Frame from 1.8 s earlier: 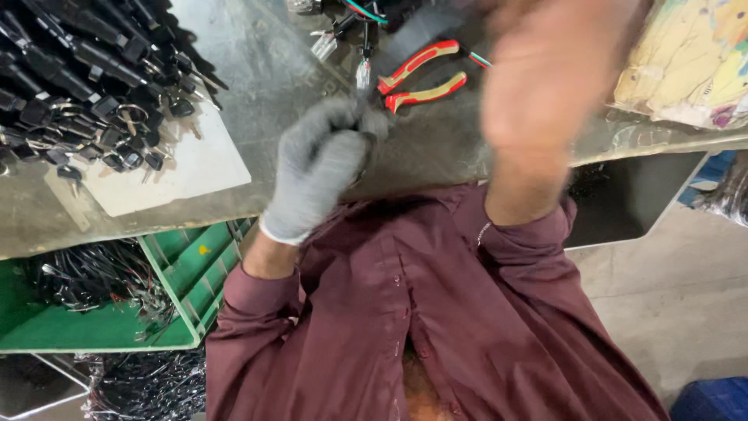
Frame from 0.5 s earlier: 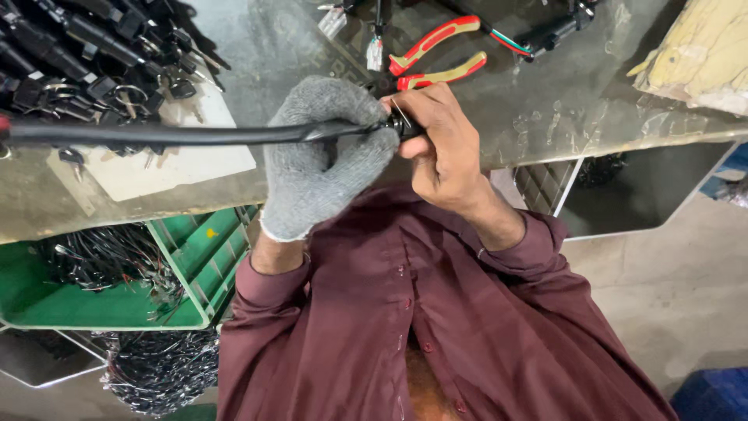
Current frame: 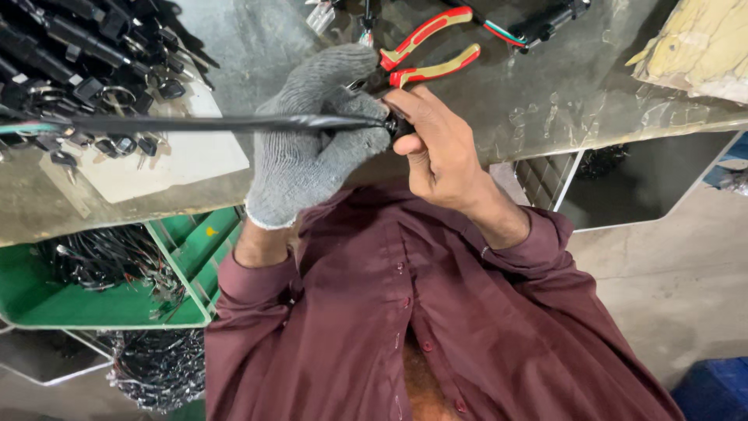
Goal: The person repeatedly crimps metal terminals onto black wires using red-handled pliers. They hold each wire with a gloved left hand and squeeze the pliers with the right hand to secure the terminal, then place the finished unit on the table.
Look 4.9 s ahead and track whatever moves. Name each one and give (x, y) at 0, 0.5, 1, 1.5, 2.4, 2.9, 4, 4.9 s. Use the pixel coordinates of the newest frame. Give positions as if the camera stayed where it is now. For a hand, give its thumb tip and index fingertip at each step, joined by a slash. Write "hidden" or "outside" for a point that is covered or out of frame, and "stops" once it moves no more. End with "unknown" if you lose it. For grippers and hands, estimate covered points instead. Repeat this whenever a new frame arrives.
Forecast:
red and yellow pliers: (409, 63) (409, 63) (409, 63) (401, 66) (423, 121) (416, 119) (413, 126) (421, 47)
black ignition switch with cable: (356, 122) (387, 114) (372, 147) (326, 94) (391, 140) (379, 132) (375, 146) hidden
left hand: (380, 134)/(357, 72) (407, 155)/(409, 90) (390, 170)/(393, 158) (343, 116)/(348, 83) (400, 185)/(370, 85) (399, 157)/(354, 90) (390, 174)/(375, 89) (249, 95)/(153, 40)
right hand: (392, 135)/(392, 95) (397, 134)/(386, 125) (401, 180)/(380, 156) (393, 119)/(420, 43) (383, 116)/(427, 94) (401, 122)/(407, 89) (396, 133)/(418, 113) outside/(527, 10)

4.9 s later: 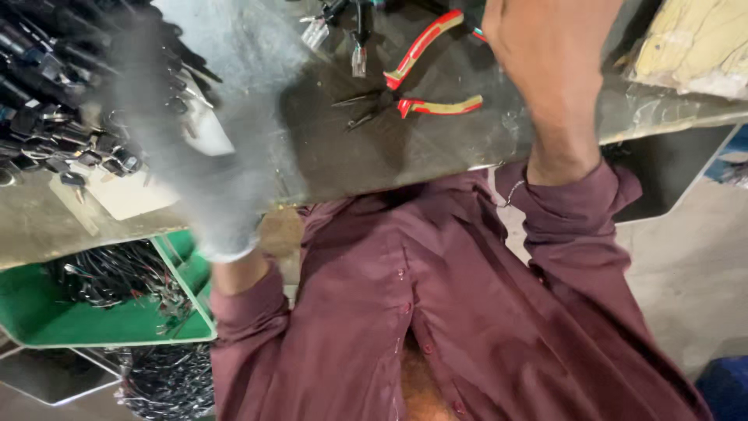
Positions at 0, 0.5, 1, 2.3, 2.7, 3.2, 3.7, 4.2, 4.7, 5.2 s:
red and yellow pliers: (403, 91) (403, 91) (403, 91) (403, 91) (403, 91) (403, 91) (403, 91) (403, 91) (475, 65) (414, 118)
black ignition switch with cable: hidden (456, 85) (342, 168) (352, 108) (359, 137) (377, 105) (371, 184) (362, 93) (372, 126) (372, 132)
left hand: (249, 111)/(156, 62) (427, 120)/(423, 71) (258, 151)/(290, 85) (354, 120)/(351, 94) (376, 147)/(350, 119) (387, 131)/(353, 77) (389, 212)/(399, 172) (356, 120)/(360, 71) (363, 147)/(371, 123) (365, 151)/(353, 107)
right hand: (506, 3)/(516, 17) (524, 36)/(497, 35) (348, 186)/(362, 168) (401, 139)/(385, 101) (396, 146)/(383, 103) (398, 128)/(390, 121) (404, 200)/(380, 182) (370, 151)/(384, 78) (433, 110)/(441, 75) (395, 111)/(416, 89)

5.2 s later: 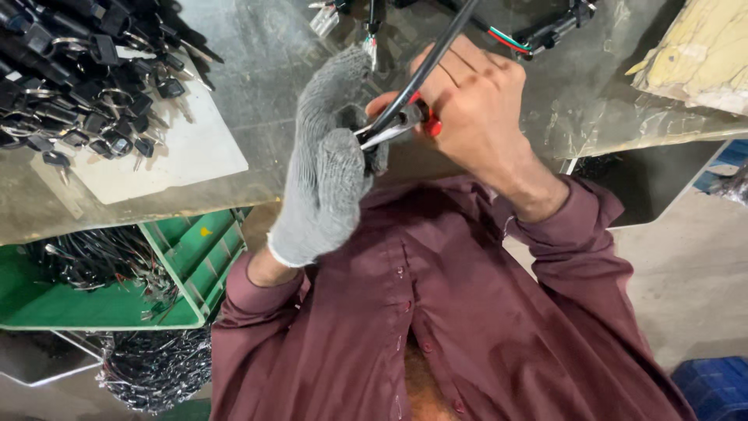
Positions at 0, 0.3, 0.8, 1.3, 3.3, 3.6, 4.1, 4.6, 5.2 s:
red and yellow pliers: (418, 115) (409, 117) (416, 128) (409, 133) (427, 80) stops
black ignition switch with cable: (376, 126) (360, 133) (376, 125) (373, 155) hidden hidden hidden hidden hidden
black ignition switch with cable: (549, 35) (549, 35) (549, 35) (549, 35) (309, 108) (477, 97) (412, 172) (340, 133) (473, 150)
left hand: (368, 146)/(358, 100) (381, 160)/(342, 86) (372, 150)/(351, 97) (383, 177)/(365, 94) (325, 135)/(357, 126) (404, 182)/(404, 170) (378, 141)/(378, 92) (342, 140)/(340, 111) (415, 174)/(422, 180)
right hand: (399, 106)/(423, 85) (409, 125)/(413, 97) (414, 132)/(426, 111) (388, 131)/(403, 107) (472, 21)/outside (502, 97)/(463, 116) (360, 249)/(373, 232) (393, 168)/(401, 140) (745, 40)/outside

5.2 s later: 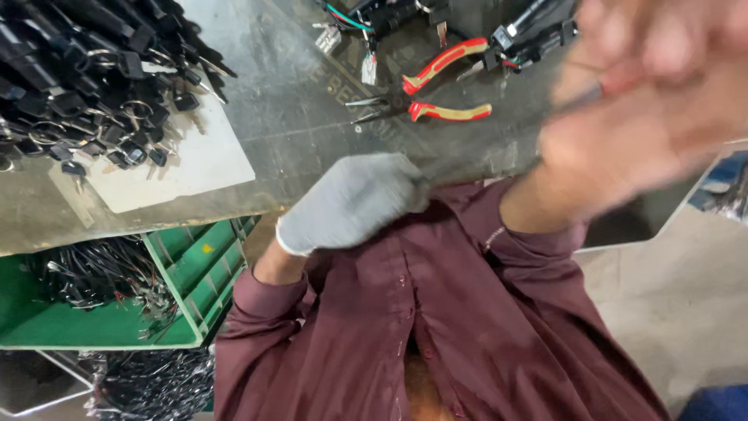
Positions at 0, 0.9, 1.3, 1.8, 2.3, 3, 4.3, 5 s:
red and yellow pliers: (421, 97) (421, 97) (421, 97) (421, 97) (421, 97) (421, 97) (421, 97) (414, 124)
black ignition switch with cable: (467, 158) (362, 141) (364, 141) (357, 120) (364, 136) (381, 120) (310, 118) (371, 151)
left hand: (414, 181)/(420, 189) (388, 150)/(372, 128) (390, 150)/(365, 106) (379, 125)/(361, 112) (381, 145)/(366, 115) (365, 149)/(328, 103) (333, 136)/(339, 101) (370, 161)/(347, 107)
right hand: (702, 53)/(666, 9) (398, 147)/(394, 108) (391, 155)/(394, 115) (387, 138)/(398, 96) (382, 155)/(389, 116) (392, 146)/(389, 116) (374, 160)/(405, 86) (406, 133)/(416, 107)

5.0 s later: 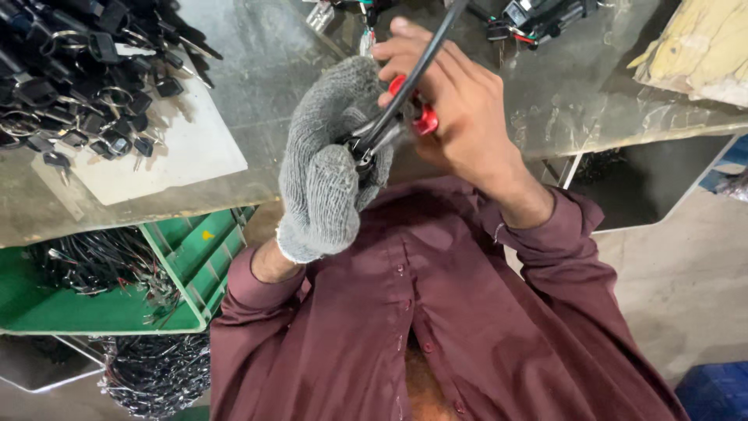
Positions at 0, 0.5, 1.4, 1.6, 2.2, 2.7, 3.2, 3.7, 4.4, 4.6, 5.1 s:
red and yellow pliers: (415, 109) (408, 115) (406, 138) (412, 130) (401, 98) (417, 85) stops
black ignition switch with cable: (369, 138) (362, 142) (379, 127) (372, 153) (105, 56) hidden hidden hidden hidden hidden hidden
black ignition switch with cable: (378, 1) (378, 1) (378, 1) (378, 1) (378, 1) (378, 1) (357, 118) (343, 153) (404, 168) (335, 177) (491, 244)
left hand: (369, 148)/(343, 90) (385, 176)/(347, 86) (368, 162)/(346, 104) (386, 168)/(358, 83) (211, 110)/(131, 56) (344, 90)/(320, 49) (336, 150)/(328, 111) (344, 175)/(355, 154) (258, 177)/(256, 134) (285, 172)/(296, 153) (474, 252)/(491, 224)
right hand: (407, 117)/(417, 88) (399, 127)/(408, 99) (389, 149)/(415, 120) (379, 126)/(408, 114) (380, 132)/(406, 65) (418, 39)/(433, 1) (355, 163)/(376, 120) (342, 117)/(322, 112) (347, 180)/(353, 167) (357, 185)/(366, 157) (696, 257)/(562, 283)

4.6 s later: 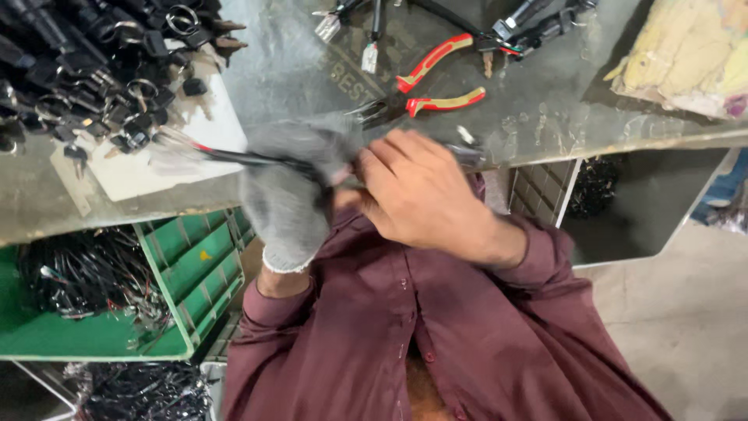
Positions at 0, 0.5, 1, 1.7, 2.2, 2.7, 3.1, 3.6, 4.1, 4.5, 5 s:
red and yellow pliers: (416, 94) (416, 94) (416, 94) (416, 94) (416, 94) (416, 94) (416, 94) (416, 94) (465, 82) (420, 136) (414, 143)
black ignition switch with cable: (339, 173) (489, 224) (440, 119) (373, 159) (395, 125) (382, 151) (370, 209) (372, 114) (373, 136) (371, 161) (386, 163)
left hand: (292, 171)/(302, 157) (472, 252)/(488, 223) (377, 156)/(401, 142) (389, 155)/(358, 125) (388, 152)/(380, 119) (410, 172)/(410, 114) (385, 233)/(393, 209) (370, 146)/(372, 104) (367, 159)/(373, 130) (358, 168)/(347, 123) (362, 170)/(373, 120)
right hand: (359, 186)/(369, 157) (668, 178)/(555, 238) (666, 55)/(604, 26) (405, 153)/(396, 121) (409, 149)/(400, 123) (400, 169)/(378, 153) (404, 215)/(377, 202) (402, 157)/(400, 98) (448, 97)/(451, 67) (386, 122)/(399, 93) (380, 145)/(410, 121)

